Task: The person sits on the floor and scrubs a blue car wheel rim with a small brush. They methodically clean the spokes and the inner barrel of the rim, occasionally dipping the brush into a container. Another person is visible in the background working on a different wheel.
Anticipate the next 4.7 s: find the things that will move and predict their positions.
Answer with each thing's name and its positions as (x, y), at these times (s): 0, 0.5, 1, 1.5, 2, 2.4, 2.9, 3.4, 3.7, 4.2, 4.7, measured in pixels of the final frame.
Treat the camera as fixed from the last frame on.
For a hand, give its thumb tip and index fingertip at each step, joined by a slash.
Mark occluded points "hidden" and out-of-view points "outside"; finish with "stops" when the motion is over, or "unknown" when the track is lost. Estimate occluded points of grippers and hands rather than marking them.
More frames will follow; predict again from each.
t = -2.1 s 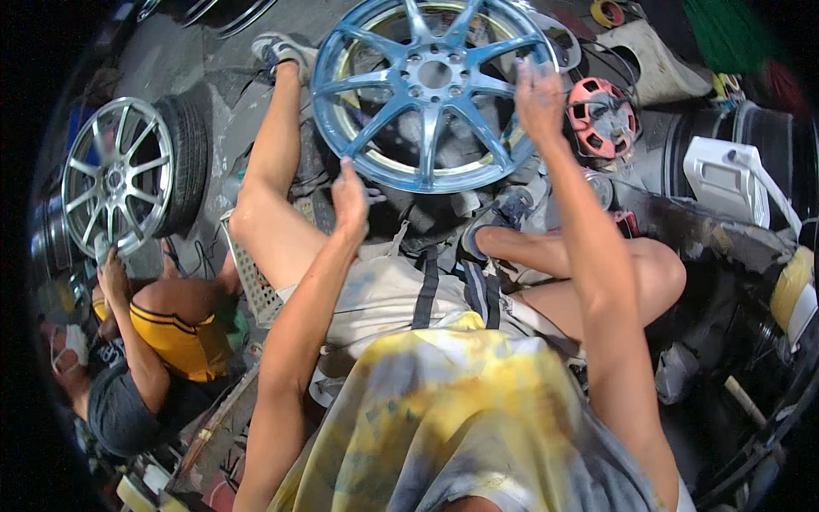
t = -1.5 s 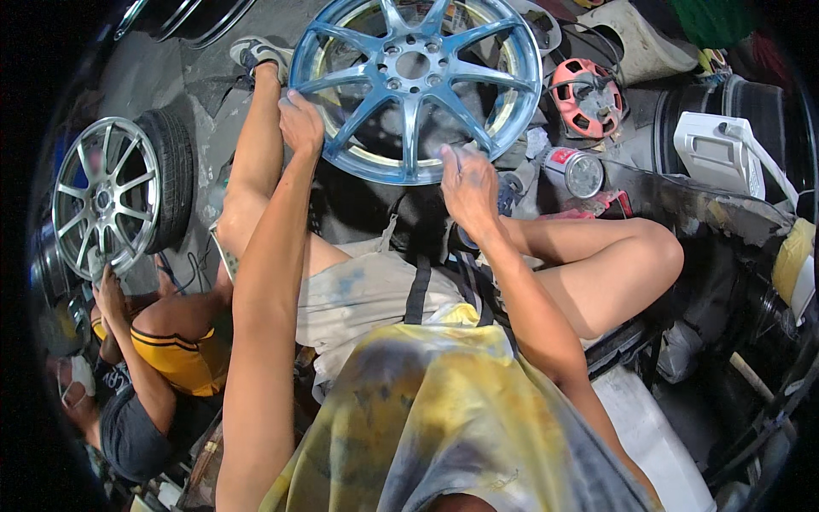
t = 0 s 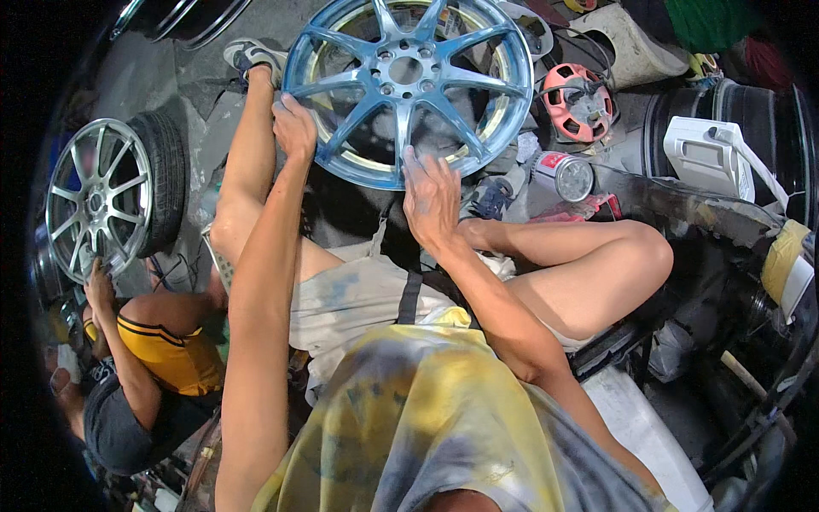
small purple scrubbing pad: (409, 154) (414, 118) (412, 150) (410, 184) (408, 158) (422, 175) (418, 176) (413, 177) (411, 177) (412, 143) (408, 171)
right hand: (409, 167)/(410, 145) (408, 138)/(409, 124) (412, 115)/(407, 104) (414, 201)/(411, 185) (407, 178)/(408, 157) (417, 182)/(418, 166) (407, 177)/(412, 158) (406, 155)/(411, 139) (409, 179)/(412, 173) (418, 171)/(412, 137) (416, 187)/(403, 165)

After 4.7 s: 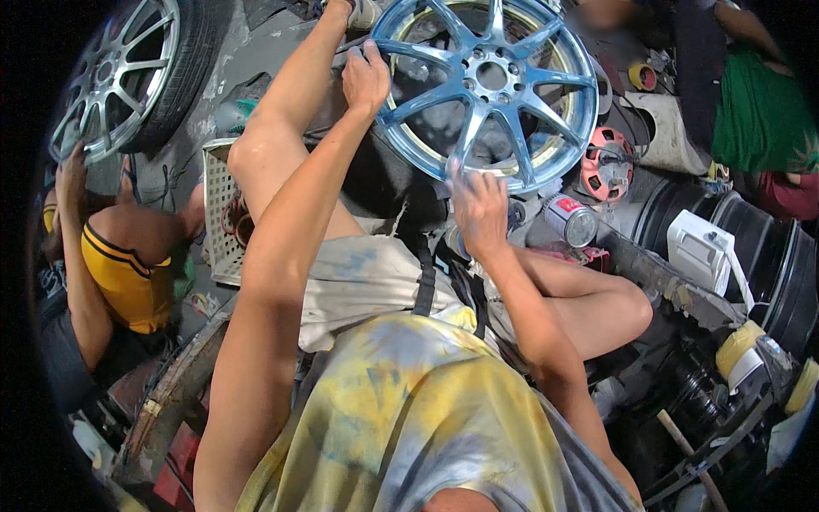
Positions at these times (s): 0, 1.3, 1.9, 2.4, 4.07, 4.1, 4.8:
small purple scrubbing pad: (454, 169) hidden (481, 132) (475, 127) hidden hidden (726, 237)
left hand: (371, 40)/(363, 53) (383, 40)/(378, 52) (382, 41)/(376, 52) (384, 39)/(378, 50) (377, 39)/(372, 52) (375, 40)/(371, 52) (499, 342)/(501, 339)
right hand: (454, 187)/(453, 162) (483, 167)/(480, 157) (490, 154)/(485, 144) (481, 139)/(479, 129) (419, 165)/(420, 152) (423, 168)/(425, 156) (722, 218)/(723, 211)

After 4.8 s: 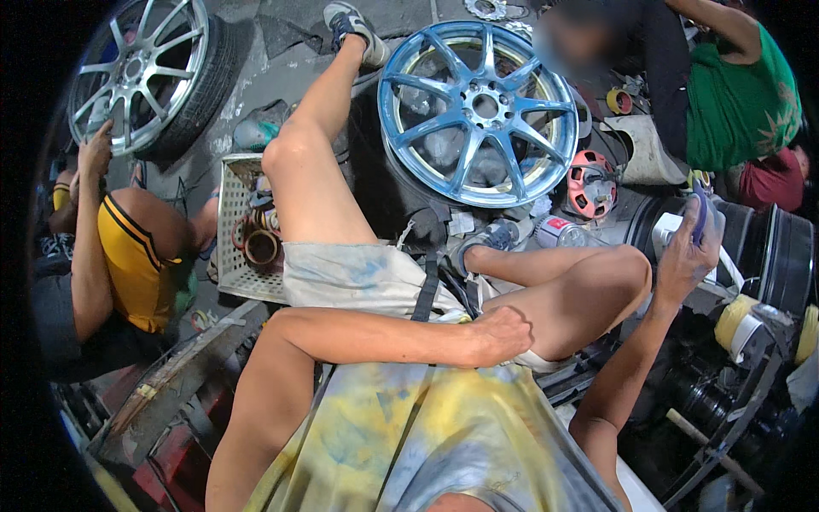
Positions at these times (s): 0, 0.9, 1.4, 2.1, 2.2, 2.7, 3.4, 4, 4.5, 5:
small purple scrubbing pad: (700, 215) (713, 236) (667, 119) (532, 137) (532, 136) (534, 141) (555, 162) (484, 194) (483, 195) (487, 170)
left hand: (502, 348)/(504, 346) (474, 254)/(454, 226) (460, 118)/(424, 100) (424, 142)/(412, 128) (431, 141)/(412, 128) (455, 95)/(454, 74) (452, 216)/(479, 191) outside outside outside/(387, 4)
right hand: (692, 198)/(694, 195) (715, 226)/(707, 227) (651, 117)/(664, 114) (530, 137)/(540, 136) (527, 136)/(537, 134) (526, 145)/(531, 139) (545, 164)/(549, 158) (477, 198)/(480, 190) (480, 200)/(479, 192) (481, 179)/(481, 174)

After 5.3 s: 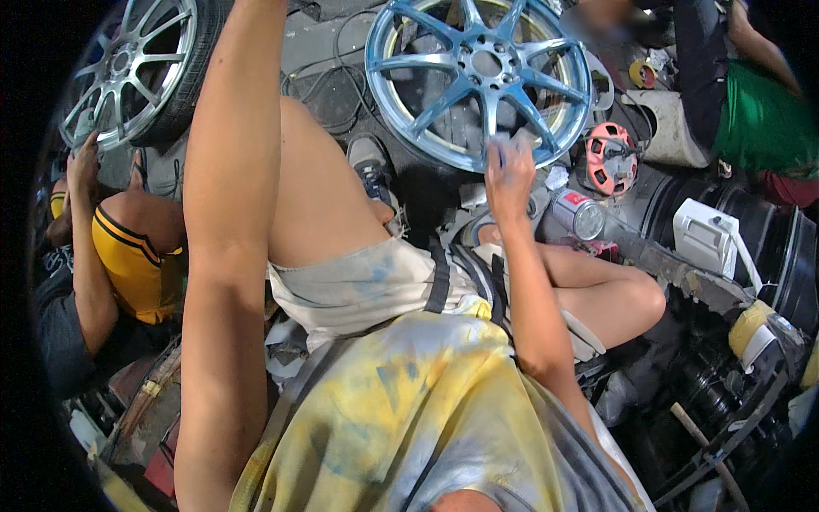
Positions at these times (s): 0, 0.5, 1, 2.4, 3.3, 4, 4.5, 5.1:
small purple scrubbing pad: (499, 141) (505, 149) (503, 169) (503, 154) (509, 124) (501, 153) (500, 158) (482, 160)
right hand: (497, 147)/(495, 142) (498, 139)/(499, 140) (495, 153)/(497, 152) (492, 149)/(504, 156) (497, 128)/(512, 124) (490, 152)/(501, 147) (489, 157)/(501, 156) (473, 164)/(480, 157)

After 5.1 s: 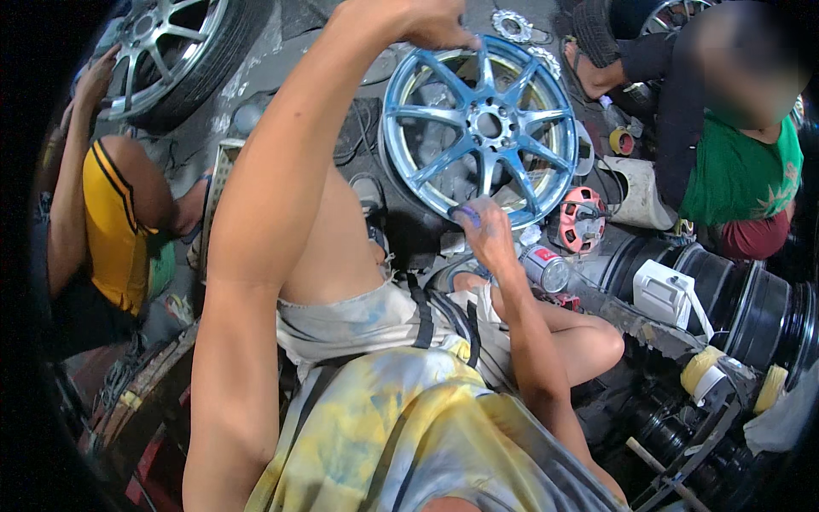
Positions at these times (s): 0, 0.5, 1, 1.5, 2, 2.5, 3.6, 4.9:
small purple scrubbing pad: (467, 212) (436, 186) (438, 189) (459, 187) (433, 203) (418, 191) (417, 182) (524, 217)
left hand: (475, 41)/(434, 31) (449, 35)/(412, 25) (470, 45)/(425, 30) (472, 45)/(430, 35) (439, 33)/(406, 27) (447, 36)/(415, 25) (462, 37)/(424, 27) (430, 39)/(412, 21)
right hand: (459, 216)/(465, 209) (425, 189)/(437, 187) (422, 192)/(435, 191) (449, 179)/(449, 189) (431, 211)/(430, 199) (417, 201)/(413, 185) (418, 188)/(416, 185) (518, 219)/(516, 211)

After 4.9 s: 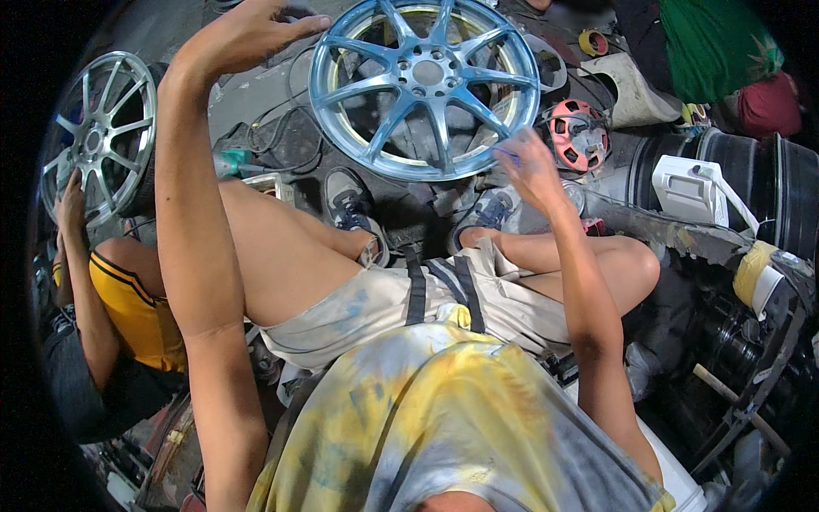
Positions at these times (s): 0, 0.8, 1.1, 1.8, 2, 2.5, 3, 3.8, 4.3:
small purple scrubbing pad: (507, 154) (515, 170) (512, 162) (438, 160) (387, 154) (384, 151) (387, 134) (370, 136) (407, 166)
left hand: (312, 27)/(300, 19) (338, 73)/(324, 75) (371, 84)/(348, 93) (335, 58)/(331, 78) stops
right hand: (500, 157)/(497, 151) (515, 158)/(513, 167) (508, 149)/(508, 155) (434, 161)/(433, 154) (396, 158)/(385, 141) (390, 159)/(380, 148) (390, 140)/(383, 130) (376, 147)/(364, 137) (399, 159)/(394, 151)

